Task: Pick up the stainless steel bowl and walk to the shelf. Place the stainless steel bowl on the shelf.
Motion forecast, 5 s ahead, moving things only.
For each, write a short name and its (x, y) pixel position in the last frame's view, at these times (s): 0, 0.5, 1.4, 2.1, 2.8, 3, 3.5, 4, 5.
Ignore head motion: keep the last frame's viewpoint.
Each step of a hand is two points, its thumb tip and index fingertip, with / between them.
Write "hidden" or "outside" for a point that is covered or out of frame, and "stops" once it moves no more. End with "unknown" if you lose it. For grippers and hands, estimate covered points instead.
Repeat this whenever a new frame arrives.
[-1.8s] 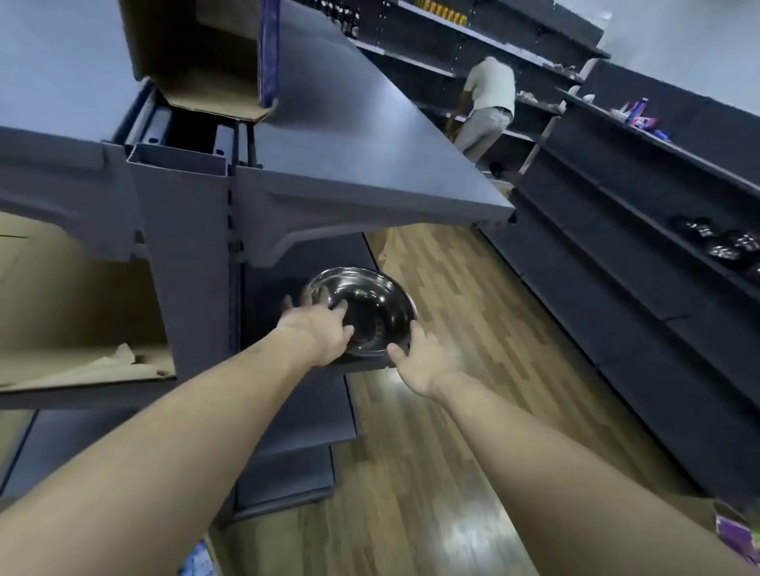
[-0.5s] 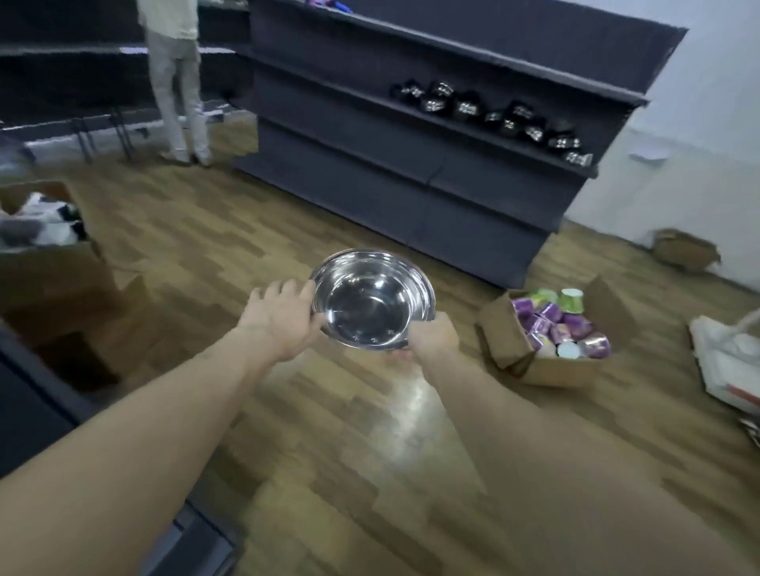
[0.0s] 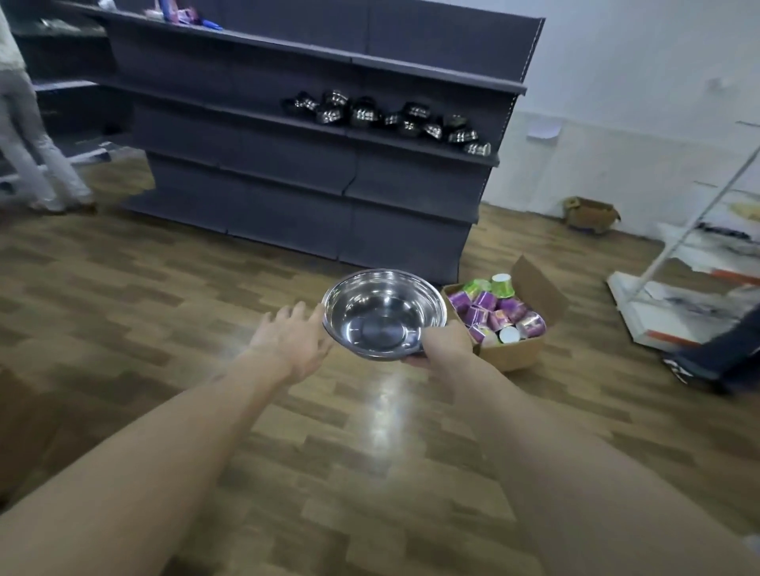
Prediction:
stainless steel bowl: (385, 312) (369, 263) (306, 173) (299, 138) (265, 115) (257, 115) (250, 107) (254, 99) (256, 95)
left hand: (331, 335)/(322, 307) (317, 271)/(302, 246) (265, 170)/(258, 157) (270, 134)/(262, 126) (240, 112)/(233, 108) (231, 111)/(224, 108) (228, 101)/(221, 99) (232, 94)/(226, 93) (233, 85)/(235, 87)
right hand: (414, 349)/(420, 330) (401, 285)/(400, 281) (326, 181)/(325, 179) (316, 140)/(316, 139) (281, 116)/(279, 116) (271, 116)/(269, 116) (264, 108)/(261, 107) (266, 100)/(264, 100) (260, 95)/(263, 97)

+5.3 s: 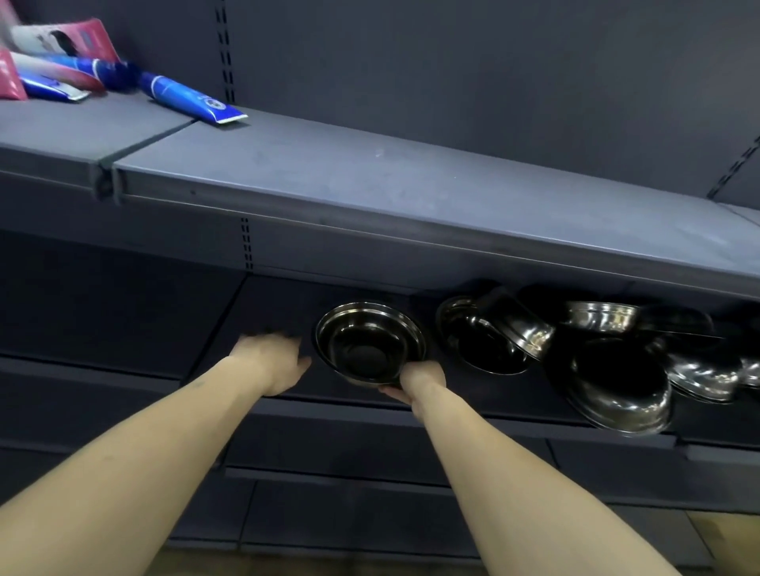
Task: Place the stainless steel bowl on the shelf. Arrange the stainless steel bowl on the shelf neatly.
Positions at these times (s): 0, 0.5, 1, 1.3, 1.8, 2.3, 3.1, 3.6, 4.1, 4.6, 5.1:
stainless steel bowl: (617, 386) (617, 386) (617, 386) (617, 386) (617, 386) (617, 386) (625, 387) (638, 389) (643, 399) (646, 360) (631, 352)
left hand: (310, 354)/(298, 336) (326, 344)/(317, 327) (348, 340)/(336, 332) (370, 342)/(359, 335) (485, 352)/(470, 324) (601, 378)/(576, 353) (628, 394)/(597, 353) (634, 391)/(583, 353) (624, 380)/(586, 377) (594, 317)/(573, 342) (592, 361)/(562, 325)
right hand: (396, 374)/(396, 366) (386, 368)/(398, 365) (402, 378)/(391, 371) (438, 367)/(434, 367) (531, 360)/(529, 365) (639, 376)/(639, 377) (647, 386)/(661, 382) (668, 388)/(665, 387) (673, 414)/(683, 396) (674, 405)/(713, 363) (694, 359)/(672, 353)

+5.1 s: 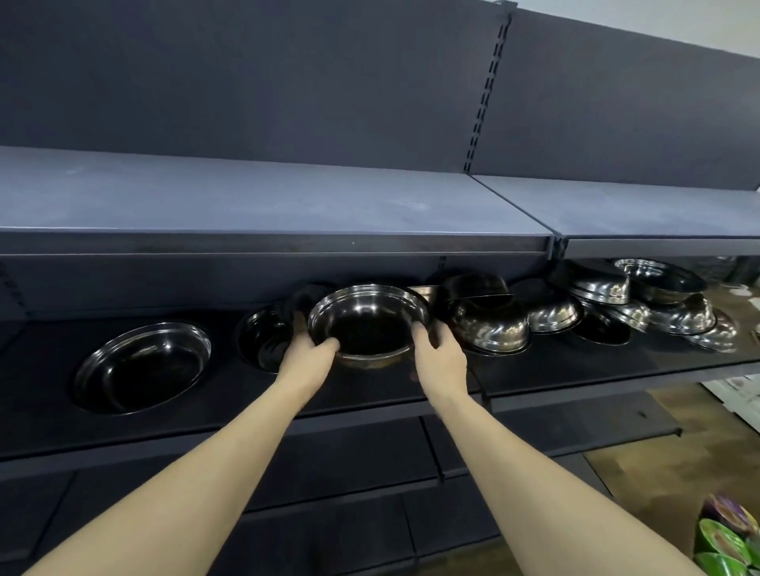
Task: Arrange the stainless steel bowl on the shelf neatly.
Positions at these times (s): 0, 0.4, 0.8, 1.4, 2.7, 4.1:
stainless steel bowl: (369, 324) (350, 322) (297, 305) (158, 340) (142, 373) (142, 373)
stainless steel bowl: (424, 295) (424, 295) (424, 295) (424, 295) (424, 295) (404, 304)
left hand: (338, 341)/(318, 312) (318, 332)/(292, 301) (225, 325)/(196, 289) (68, 361)/(49, 331) (215, 353)/(210, 321) (391, 332)/(379, 300)
right hand: (419, 319)/(425, 318) (396, 339)/(399, 331) (344, 318)/(341, 309) (204, 338)/(208, 330) (279, 341)/(274, 344) (415, 285)/(432, 305)

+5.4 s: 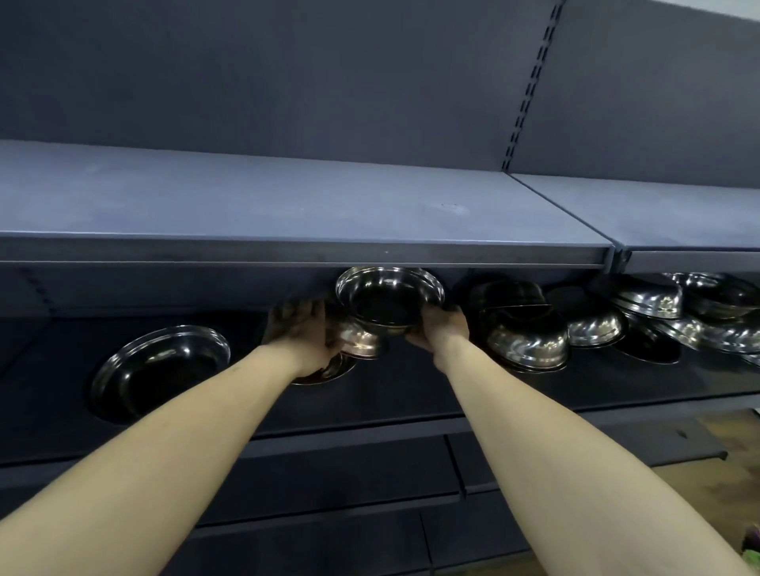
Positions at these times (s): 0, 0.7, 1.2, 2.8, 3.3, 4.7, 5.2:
stainless steel bowl: (389, 298) (229, 313) (180, 360) (168, 372) stops
stainless steel bowl: (350, 336) (350, 336) (350, 336) (350, 336) (349, 322) (378, 312) (373, 345)
left hand: (344, 334)/(320, 294) (117, 356)/(95, 318) (51, 388)/(34, 353) (314, 371)/(306, 340) (343, 350)/(324, 316) (366, 332)/(359, 307) (326, 353)/(317, 330)
right hand: (422, 306)/(425, 304) (266, 316)/(273, 313) (221, 354)/(227, 348) (372, 370)/(371, 368) (387, 333)/(398, 339) (392, 344)/(419, 315) (428, 348)/(426, 337)

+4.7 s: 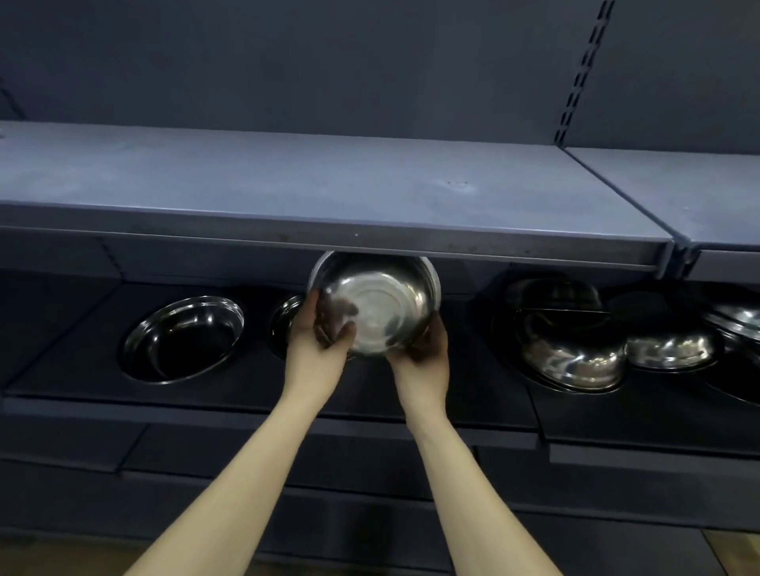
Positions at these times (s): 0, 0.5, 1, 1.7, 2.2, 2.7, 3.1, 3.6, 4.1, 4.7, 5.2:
stainless steel bowl: (374, 300) (363, 336) (366, 330) (306, 315) (324, 333) (328, 342) stops
left hand: (354, 321)/(343, 294) (309, 339)/(307, 313) (290, 337)/(279, 301) (239, 355)/(231, 314) (249, 359)/(245, 309) (280, 362)/(285, 313) (339, 367)/(347, 320) (476, 378)/(474, 333) (545, 357)/(534, 315) (550, 303)/(528, 285) (555, 292)/(523, 291)
right hand: (385, 338)/(424, 308) (422, 346)/(426, 334) (410, 358)/(419, 340) (330, 329)/(348, 322) (349, 363)/(366, 354) (377, 366)/(380, 364) (385, 354)/(401, 360) (512, 367)/(517, 353) (591, 337)/(592, 327) (577, 298)/(595, 294) (559, 294)/(588, 293)

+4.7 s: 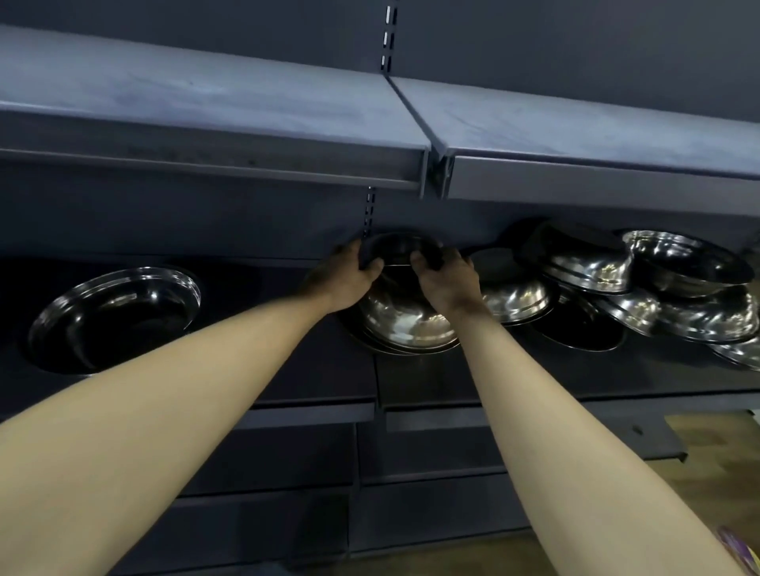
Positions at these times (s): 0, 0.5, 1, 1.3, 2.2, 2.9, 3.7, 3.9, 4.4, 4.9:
stainless steel bowl: (400, 253) (399, 252) (380, 250) (372, 244) (284, 271) (222, 317) (245, 293) (233, 275) (117, 290) (114, 315)
left hand: (382, 258)/(367, 241) (391, 246)/(368, 250) (358, 250)/(347, 239) (351, 260)/(339, 229) (275, 317)/(224, 265) (20, 254)/(132, 280) (69, 294)/(87, 262) (40, 315)/(43, 270) outside outside
right hand: (413, 252)/(440, 249) (395, 249)/(436, 249) (369, 264)/(418, 242) (406, 268)/(419, 235) (347, 311)/(361, 266) (328, 293)/(289, 283) (286, 320)/(290, 312) (265, 304)/(281, 294) (160, 304)/(160, 300) (156, 350)/(145, 342)

